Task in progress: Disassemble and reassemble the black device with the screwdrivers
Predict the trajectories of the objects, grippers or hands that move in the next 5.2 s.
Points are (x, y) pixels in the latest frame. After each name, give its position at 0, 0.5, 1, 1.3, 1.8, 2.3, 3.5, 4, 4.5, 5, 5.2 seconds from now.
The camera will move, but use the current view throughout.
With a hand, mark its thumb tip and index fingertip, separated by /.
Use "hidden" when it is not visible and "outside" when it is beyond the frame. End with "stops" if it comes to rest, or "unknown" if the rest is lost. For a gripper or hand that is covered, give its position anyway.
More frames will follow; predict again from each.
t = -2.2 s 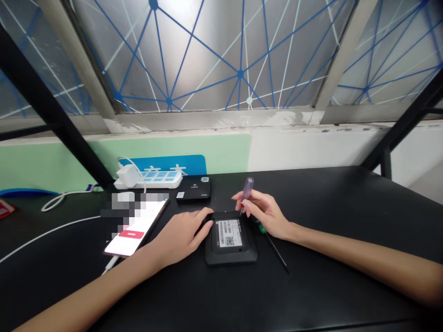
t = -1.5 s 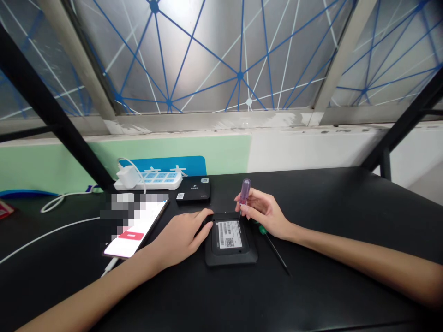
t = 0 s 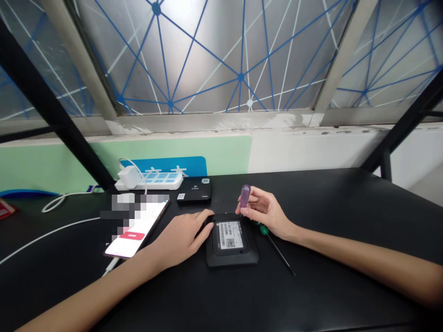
right hand: (241, 211)/(242, 204) (243, 208)/(238, 206) (243, 211)/(244, 207) (242, 211)/(242, 205) (243, 210)/(239, 200) (244, 207)/(237, 204) (237, 216)/(244, 213) (239, 213)/(237, 215) (240, 211)/(243, 208) (241, 211)/(240, 210) (239, 213)/(239, 209)

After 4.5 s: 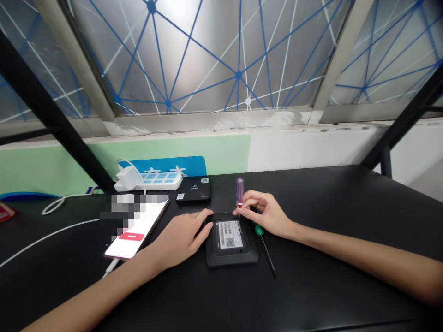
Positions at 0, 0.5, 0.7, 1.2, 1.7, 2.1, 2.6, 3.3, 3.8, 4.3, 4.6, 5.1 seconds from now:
purple-handled screwdriver: (239, 196) (244, 196) (242, 197) (241, 195) (247, 193) (250, 192) (253, 190) (264, 202) (266, 203) (251, 204) stops
tiny silver screw: hidden hidden hidden hidden hidden hidden (239, 215) (233, 204) (235, 210) (222, 208) (220, 209) hidden
left hand: (211, 225)/(215, 217) (211, 225)/(214, 217) (211, 225)/(214, 216) (211, 225)/(214, 217) (211, 225)/(214, 216) (211, 225)/(214, 217) (211, 225)/(214, 217) (211, 225)/(215, 217) (212, 225)/(218, 218) (216, 233)/(225, 215) stops
right hand: (239, 211)/(242, 208) (240, 211)/(239, 210) (238, 212)/(238, 208) (238, 215)/(238, 205) (242, 209)/(237, 202) (243, 208)/(238, 201) (245, 204)/(241, 198) (258, 190)/(250, 206) (265, 184)/(256, 205) (244, 197)/(243, 207) stops

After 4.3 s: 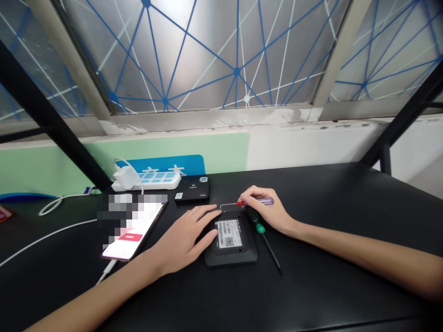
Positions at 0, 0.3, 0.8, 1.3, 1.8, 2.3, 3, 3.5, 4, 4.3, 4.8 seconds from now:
purple-handled screwdriver: (251, 203) (249, 204) (251, 204) (262, 205) (266, 210) (267, 222) (271, 226) (270, 221) (252, 198) (248, 197) (243, 196)
black device with white label: (230, 239) (230, 239) (230, 239) (230, 239) (230, 239) (230, 239) (230, 240) (227, 247) (225, 234) stops
left hand: (215, 233)/(224, 214) (215, 234)/(225, 213) (215, 234)/(223, 212) (212, 224)/(217, 214) (211, 225)/(216, 214) (211, 225)/(217, 215) (211, 224)/(214, 219) (212, 229)/(195, 241) (211, 230)/(194, 244) (209, 225)/(195, 239) (210, 225)/(197, 237)
right hand: (243, 196)/(242, 205) (240, 200)/(240, 208) (243, 198)/(243, 208) (251, 193)/(251, 210) (253, 192)/(257, 220) (248, 210)/(257, 238) (252, 213)/(260, 241) (250, 206)/(261, 237) (237, 205)/(244, 209) (237, 207)/(239, 209) (236, 210)/(238, 203)

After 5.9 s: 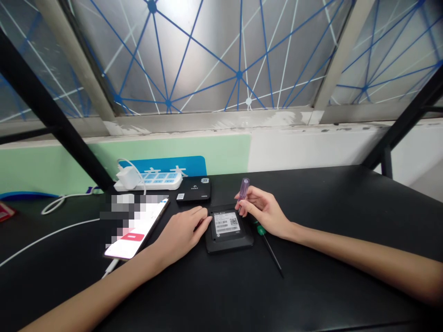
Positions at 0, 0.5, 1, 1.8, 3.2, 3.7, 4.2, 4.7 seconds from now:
left hand: (208, 218)/(201, 228) (210, 224)/(200, 234) (212, 231)/(197, 242) (212, 227)/(194, 238) stops
right hand: (241, 202)/(238, 200) (245, 210)/(239, 210) (247, 206)/(239, 208) (239, 215)/(237, 209) (241, 213)/(237, 207) (239, 214)/(239, 208) (240, 213)/(237, 204) (239, 214)/(238, 204)

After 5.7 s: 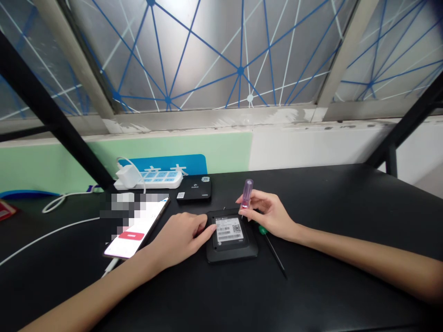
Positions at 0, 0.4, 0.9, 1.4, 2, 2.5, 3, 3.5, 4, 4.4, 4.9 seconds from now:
right hand: (240, 212)/(237, 204) (240, 213)/(236, 205) (237, 213)/(242, 214) (239, 217)/(240, 215) (242, 219)/(240, 220) (241, 222)/(244, 219) (241, 221)/(240, 218) (241, 222)/(240, 221) (242, 222)/(244, 216) (241, 219)/(242, 218) (242, 217)/(241, 215)

